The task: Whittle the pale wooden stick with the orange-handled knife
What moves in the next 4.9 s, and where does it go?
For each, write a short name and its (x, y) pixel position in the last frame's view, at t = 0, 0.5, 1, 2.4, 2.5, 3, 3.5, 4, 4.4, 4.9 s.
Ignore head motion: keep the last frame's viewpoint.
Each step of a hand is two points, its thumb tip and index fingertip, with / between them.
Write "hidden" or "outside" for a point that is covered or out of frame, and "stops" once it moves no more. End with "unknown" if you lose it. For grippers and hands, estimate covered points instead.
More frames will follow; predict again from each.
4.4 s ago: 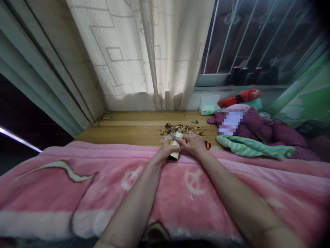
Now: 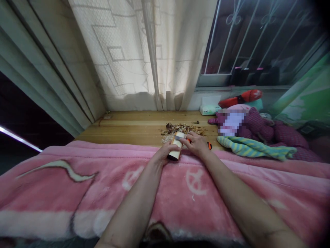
pale wooden stick: (176, 146) (177, 146) (172, 140) (171, 140) (170, 140) (171, 139) (173, 140) stops
orange and black utility knife: (194, 143) (199, 139) (200, 137) (193, 132) (194, 132) (188, 146) (185, 149) stops
left hand: (180, 149)/(180, 143) (180, 150)/(181, 144) (175, 139)/(176, 140) (172, 139)/(174, 133) (172, 139)/(174, 135) (172, 137)/(176, 134) (175, 137)/(176, 138) stops
right hand: (183, 139)/(187, 141) (186, 136)/(191, 140) (190, 132)/(193, 135) (187, 135)/(188, 132) (188, 133)/(189, 133) (183, 134)/(185, 141) (180, 138)/(184, 124) (183, 136)/(185, 127) (186, 134)/(188, 136) (185, 134)/(189, 134)

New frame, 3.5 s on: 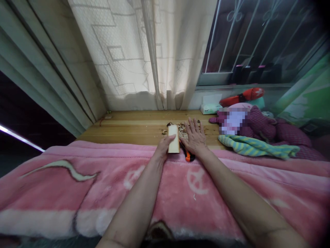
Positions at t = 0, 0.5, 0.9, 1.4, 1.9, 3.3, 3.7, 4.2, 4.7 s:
pale wooden stick: (173, 139) (175, 141) (175, 141) (174, 140) (173, 139) (173, 137) (173, 137) (178, 138) (193, 129)
orange and black utility knife: (186, 149) (186, 149) (186, 149) (186, 149) (186, 149) (180, 135) (178, 134) (172, 144) (175, 141)
left hand: (175, 136)/(177, 137) (178, 137)/(178, 140) (177, 137)/(178, 140) (176, 136)/(177, 138) (174, 135)/(176, 136) (170, 131)/(178, 133) (171, 131)/(176, 132) (169, 130)/(179, 134) (176, 135)/(171, 130)
right hand: (181, 137)/(184, 124) (184, 135)/(186, 126) (186, 134)/(189, 135) (186, 133)/(190, 134) (187, 133)/(189, 134) (179, 139)/(178, 133) (180, 135)/(178, 141) (181, 134)/(178, 138) (197, 127)/(190, 127)

